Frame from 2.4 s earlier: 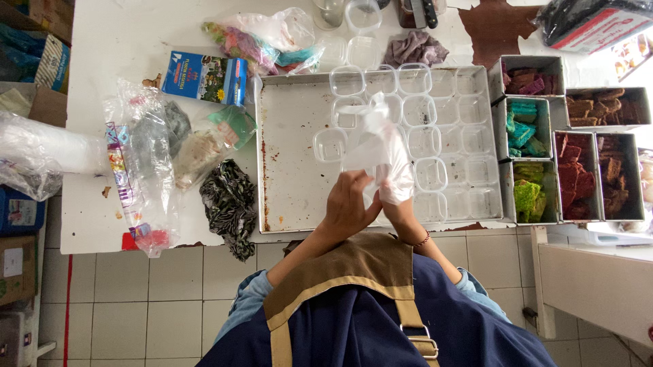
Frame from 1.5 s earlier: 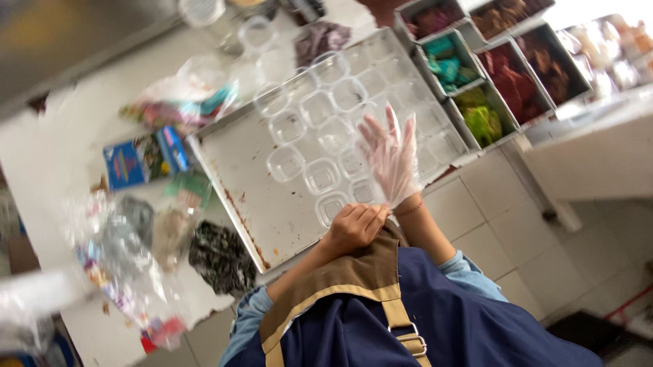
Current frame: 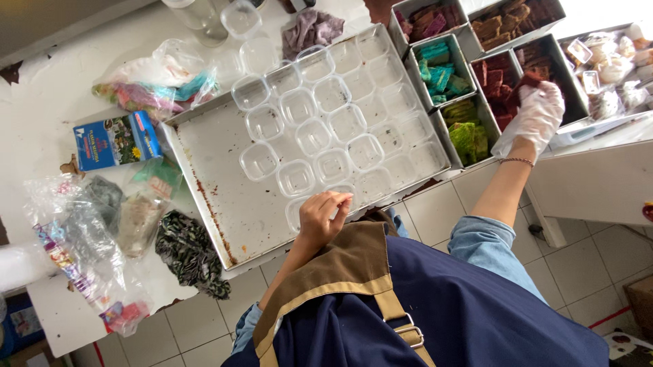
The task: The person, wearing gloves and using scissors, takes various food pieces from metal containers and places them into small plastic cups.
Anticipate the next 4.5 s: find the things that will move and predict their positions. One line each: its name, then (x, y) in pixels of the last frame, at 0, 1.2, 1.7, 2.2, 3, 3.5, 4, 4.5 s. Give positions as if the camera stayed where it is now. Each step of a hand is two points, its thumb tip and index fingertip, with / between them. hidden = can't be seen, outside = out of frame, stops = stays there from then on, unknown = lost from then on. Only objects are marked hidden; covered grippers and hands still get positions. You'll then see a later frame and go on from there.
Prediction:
red cake slice: (530, 81) (367, 43) (365, 40) (356, 38) (342, 36) stops
red cake slice: hidden hidden hidden hidden hidden hidden (493, 86) (526, 79)
left hand: (349, 199)/(348, 196) (325, 166)/(324, 163) (325, 165)/(325, 162) (332, 163)/(332, 161) (371, 165)/(372, 163) (385, 176)/(385, 173) (375, 165)/(373, 165) (368, 166)/(367, 163)
right hand: (519, 88)/(522, 83) (372, 32)/(374, 33) (376, 34)/(371, 29) (366, 37)/(370, 37) (528, 97)/(527, 95) (486, 86)/(492, 71) (481, 94)/(493, 89) (498, 86)/(509, 79)

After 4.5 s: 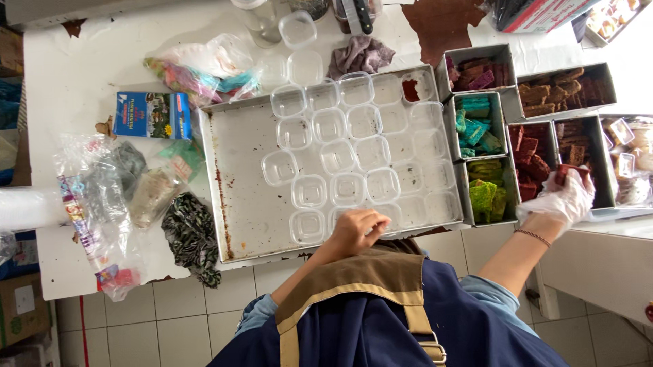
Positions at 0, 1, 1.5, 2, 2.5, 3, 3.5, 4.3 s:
grey and orange scissors: hidden hidden hidden outside outside (372, 116) (452, 150) (560, 181)
red cake slice: (571, 175) hidden hidden hidden (479, 127) (431, 155) (538, 146) hidden
left hand: (386, 225)/(386, 222) outside outside outside outside (335, 117)/(323, 134) (411, 149)/(394, 159) (544, 167)/(517, 162)

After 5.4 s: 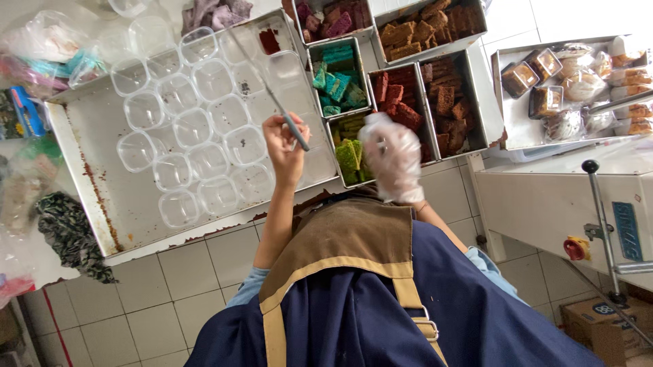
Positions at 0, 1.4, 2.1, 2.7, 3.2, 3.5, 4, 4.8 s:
grey and orange scissors: (280, 106) (382, 146) (377, 155) (379, 158) (380, 160) (365, 151) (243, 130) (239, 127)
red cake slice: hidden (419, 98) (389, 122) (390, 126) (397, 135) (379, 97) (250, 33) (257, 42)
left hand: (312, 131)/(288, 117) (371, 171)/(360, 121) (361, 170)/(360, 145) (365, 171)/(361, 145) (365, 169)/(368, 151) (347, 172)/(351, 144) (242, 167)/(231, 125) (234, 164)/(231, 125)
right hand: (358, 141)/(361, 135) (429, 109)/(442, 105) (406, 118)/(412, 111) (409, 120)/(409, 116) (419, 127)/(414, 123) (406, 91)/(411, 81) (269, 27)/(271, 21) (294, 33)/(298, 32)

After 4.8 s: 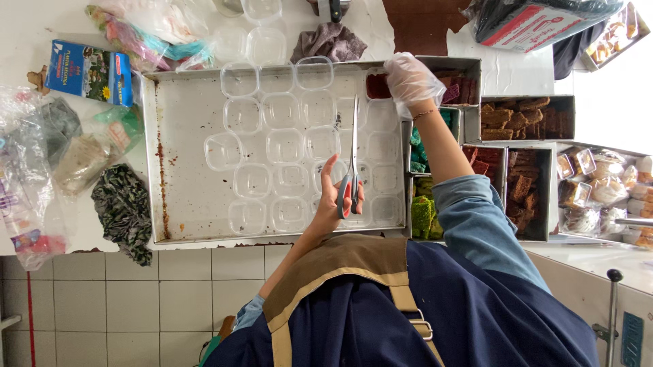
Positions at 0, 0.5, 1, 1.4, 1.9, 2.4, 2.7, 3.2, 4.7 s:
grey and orange scissors: (354, 163) (356, 162) (377, 168) (395, 183) (384, 178) (376, 172) (364, 168) (372, 170) (397, 183)
red cake slice: (385, 86) (378, 83) (407, 86) stops
red cake slice: hidden hidden hidden hidden (492, 156) (431, 108) (392, 114) (387, 115) (406, 118)
left hand: (348, 200)/(336, 155) (350, 201)/(338, 156) (377, 206)/(359, 156) (391, 219)/(377, 168) (385, 215)/(368, 165) (383, 208)/(357, 162) (377, 203)/(345, 161) (381, 206)/(350, 161) (396, 219)/(380, 167)
right hand: (400, 79)/(403, 79) (392, 82)/(395, 77) (471, 112)/(470, 105) (493, 164)/(488, 171) (490, 152)/(495, 146) (429, 100)/(435, 90) (390, 97)/(394, 99) (390, 106)/(387, 107) (477, 206)/(484, 202)

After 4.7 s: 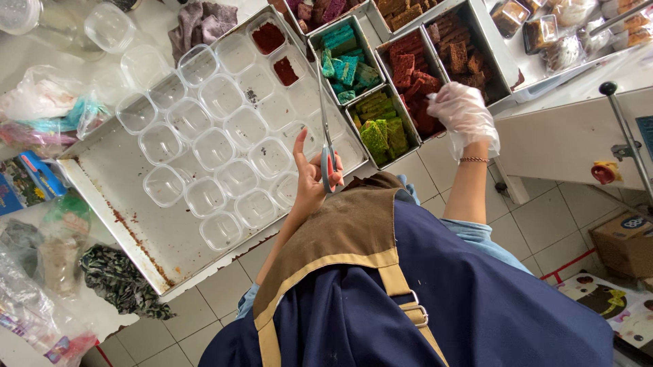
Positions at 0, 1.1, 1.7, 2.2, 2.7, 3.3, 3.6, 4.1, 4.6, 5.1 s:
grey and orange scissors: (326, 136) (324, 135) (328, 136) (331, 136) (340, 135) (360, 122) (331, 115) (318, 108) (315, 104) (311, 99)
large red cake slice: hidden hidden (430, 84) (431, 82) (461, 85) (385, 65) (337, 40) (308, 55) (305, 56) (308, 63)
left hand: (342, 172)/(305, 129) (339, 174)/(301, 131) (342, 174)/(305, 130) (346, 175)/(311, 131) (354, 176)/(319, 127) (372, 172)/(340, 114) (350, 156)/(313, 106) (337, 145)/(302, 103) (324, 131)/(301, 104) (321, 120)/(301, 99)
right hand: (427, 111)/(433, 102) (399, 97)/(399, 96) (451, 86)/(441, 66) (436, 106)/(433, 95) (460, 91)/(467, 72) (395, 67)/(392, 54) (348, 42)/(345, 31) (317, 49)/(313, 40) (311, 51)/(306, 42) (310, 60)/(309, 53)

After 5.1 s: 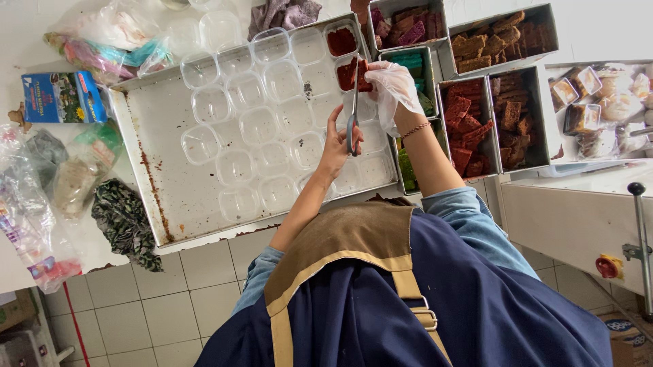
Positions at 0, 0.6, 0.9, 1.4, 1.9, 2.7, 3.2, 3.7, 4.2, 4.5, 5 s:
grey and orange scissors: (354, 109) (352, 118) (356, 125) (347, 125) (320, 125) (317, 129) (320, 130) (324, 130) (328, 132) (330, 134) (334, 136)
large red cake slice: (363, 75) (479, 90) (488, 131) (436, 98) (378, 61) (361, 61) (352, 61) (351, 54) (355, 65) hidden hidden
left hand: (357, 131)/(343, 106) (354, 143)/(338, 115) (357, 151)/(341, 119) (348, 152)/(331, 119) (324, 153)/(305, 120) (321, 159)/(303, 124) (323, 161)/(306, 124) (325, 162)/(311, 126) (330, 162)/(314, 126) (332, 164)/(317, 127) (334, 166)/(321, 128)
right hand: (366, 74)/(367, 67) (476, 97)/(478, 85) (486, 139)/(484, 138) (493, 133)/(489, 136) (383, 69)/(389, 65) (370, 50)/(371, 58) (355, 59)/(356, 58) (353, 60)/(357, 51) (364, 59)/(367, 65) (363, 73)/(365, 72) (362, 70)/(366, 71)

